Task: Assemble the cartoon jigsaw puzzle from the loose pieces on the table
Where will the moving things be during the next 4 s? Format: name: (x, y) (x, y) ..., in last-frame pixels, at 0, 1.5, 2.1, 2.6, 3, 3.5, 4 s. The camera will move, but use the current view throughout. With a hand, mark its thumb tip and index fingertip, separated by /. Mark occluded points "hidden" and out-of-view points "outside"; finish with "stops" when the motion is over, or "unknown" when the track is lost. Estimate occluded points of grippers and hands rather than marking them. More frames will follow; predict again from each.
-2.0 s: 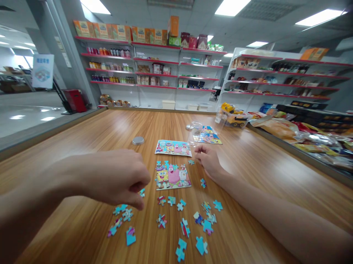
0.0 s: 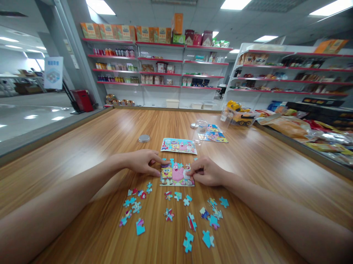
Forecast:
joined blue and pink puzzle pieces: (126, 218) (126, 218) (122, 223) (126, 180) (143, 171) (181, 168) (183, 170)
left hand: (160, 177)/(169, 165) (142, 197)/(157, 158) (125, 219)/(119, 210) (123, 183)/(122, 180) (140, 172)/(142, 170) (180, 171)/(181, 167) (180, 171)/(179, 172)
right hand: (194, 176)/(188, 180) (197, 176)/(190, 182) (197, 176)/(191, 182) (196, 174)/(190, 179) (194, 169)/(188, 172) (181, 170)/(178, 162) (181, 174)/(178, 165)

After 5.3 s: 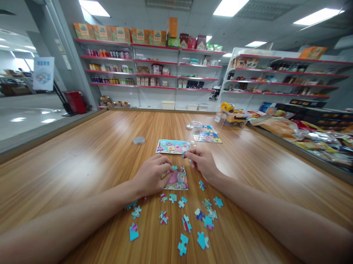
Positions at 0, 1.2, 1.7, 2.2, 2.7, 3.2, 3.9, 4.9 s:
joined blue and pink puzzle pieces: (184, 154) (180, 166) (179, 166) (179, 168) hidden hidden hidden hidden
left hand: (172, 172)/(174, 172) (174, 178)/(180, 175) (174, 178)/(179, 176) (174, 178)/(179, 177) (174, 178)/(179, 177) (173, 178)/(178, 176) (156, 161)/(157, 160) (156, 161)/(158, 161)
right hand: (185, 153)/(186, 157) (180, 163)/(182, 167) (179, 165)/(182, 168) (183, 165)/(182, 163) (189, 170)/(188, 171) (189, 167)/(185, 168) (188, 168)/(188, 166) (187, 168)/(184, 167)

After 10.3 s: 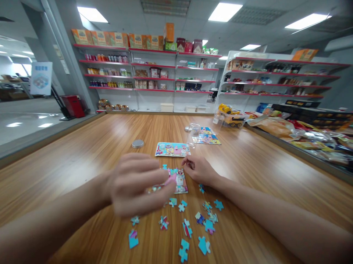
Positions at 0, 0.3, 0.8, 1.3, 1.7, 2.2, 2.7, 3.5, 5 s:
left hand: (157, 185)/(160, 184) (155, 164)/(157, 166) (155, 168)/(158, 169) stops
right hand: (187, 168)/(183, 167) (186, 169)/(183, 168) (187, 166)/(185, 164) (192, 158)/(191, 158) (194, 157)/(192, 157) (192, 158)/(191, 157) (193, 158)/(191, 157) (191, 159)/(190, 159) (188, 162)/(188, 162)

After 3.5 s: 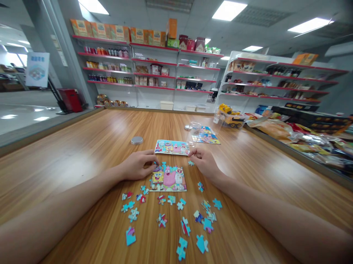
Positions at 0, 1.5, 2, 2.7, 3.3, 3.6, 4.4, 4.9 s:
turquoise puzzle piece: (217, 204) (217, 204) (217, 204) (217, 204) (217, 204) (217, 204) (197, 182) (196, 182)
left hand: (155, 166)/(159, 167) (156, 166)/(160, 166) (156, 167)/(160, 168) (165, 184)/(180, 180) (165, 185)/(178, 182) stops
right hand: (191, 158)/(189, 157) (188, 160)/(187, 161) (187, 161)/(185, 161) (192, 161)/(192, 161) (197, 189)/(204, 181) (213, 199)/(221, 194) (199, 185)/(210, 184) (200, 185)/(211, 183)

